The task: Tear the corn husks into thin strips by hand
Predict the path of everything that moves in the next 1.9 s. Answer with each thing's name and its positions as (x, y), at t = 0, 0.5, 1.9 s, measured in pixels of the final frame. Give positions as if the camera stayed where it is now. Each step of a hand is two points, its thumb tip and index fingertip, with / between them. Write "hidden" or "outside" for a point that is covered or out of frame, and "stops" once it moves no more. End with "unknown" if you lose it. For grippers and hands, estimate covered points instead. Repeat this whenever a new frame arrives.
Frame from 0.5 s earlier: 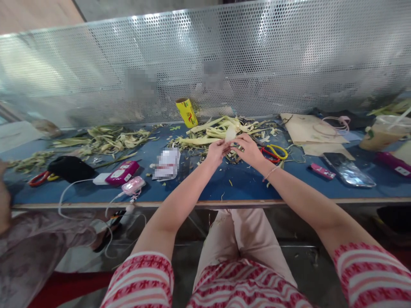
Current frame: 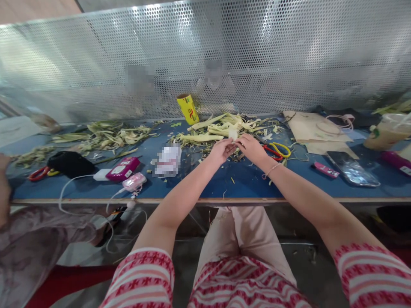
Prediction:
pale corn husk piece: (232, 135) (236, 135) (275, 130)
left hand: (233, 139)/(231, 140) (238, 140)/(236, 138) (224, 133)/(220, 133)
right hand: (235, 143)/(234, 145) (239, 140)/(237, 145) (267, 145)/(273, 138)

